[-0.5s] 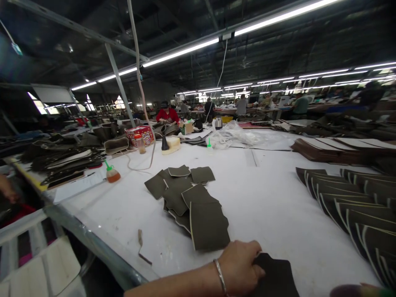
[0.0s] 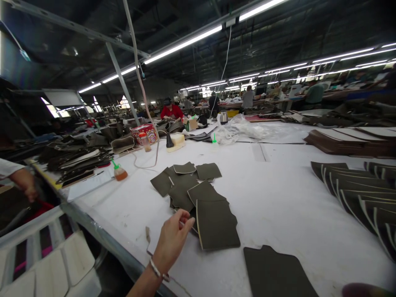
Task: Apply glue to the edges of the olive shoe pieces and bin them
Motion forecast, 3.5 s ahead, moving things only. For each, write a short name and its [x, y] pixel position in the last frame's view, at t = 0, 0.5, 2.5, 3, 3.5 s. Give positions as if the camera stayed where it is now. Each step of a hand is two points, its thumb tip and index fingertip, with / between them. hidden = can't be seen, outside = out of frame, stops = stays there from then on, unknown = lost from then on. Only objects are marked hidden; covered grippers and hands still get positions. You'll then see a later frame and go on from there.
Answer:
olive shoe piece with tab: [275, 275] outside [274, 243] [261, 222] [261, 222]
olive shoe piece with tab: [217, 224] [217, 224] [217, 224] [217, 228] outside
left hand: [192, 216]/[190, 217] [204, 229]/[193, 226] [209, 250]/[203, 249] [208, 241]/[204, 237] outside

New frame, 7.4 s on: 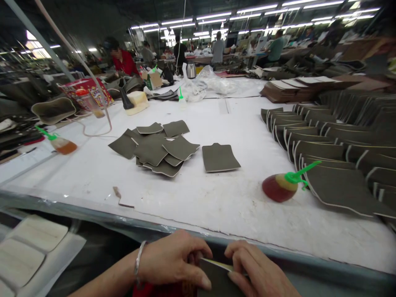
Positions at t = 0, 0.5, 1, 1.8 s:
olive shoe piece with tab: [218, 280] [220, 282] [222, 284] [231, 282]
left hand: [217, 283]/[217, 271] [212, 279]/[225, 286] [220, 282]/[232, 287] [230, 277]/[238, 282]

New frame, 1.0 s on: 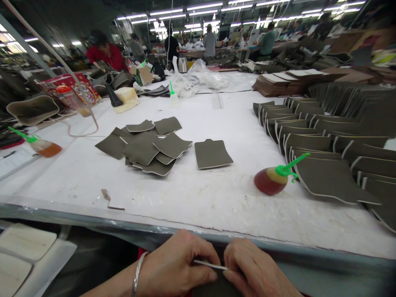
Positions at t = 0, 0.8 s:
olive shoe piece with tab: [213, 282] [223, 279]
left hand: [211, 280]/[223, 283] [221, 274]/[229, 278]
right hand: [230, 268]/[234, 283] [231, 270]/[235, 275]

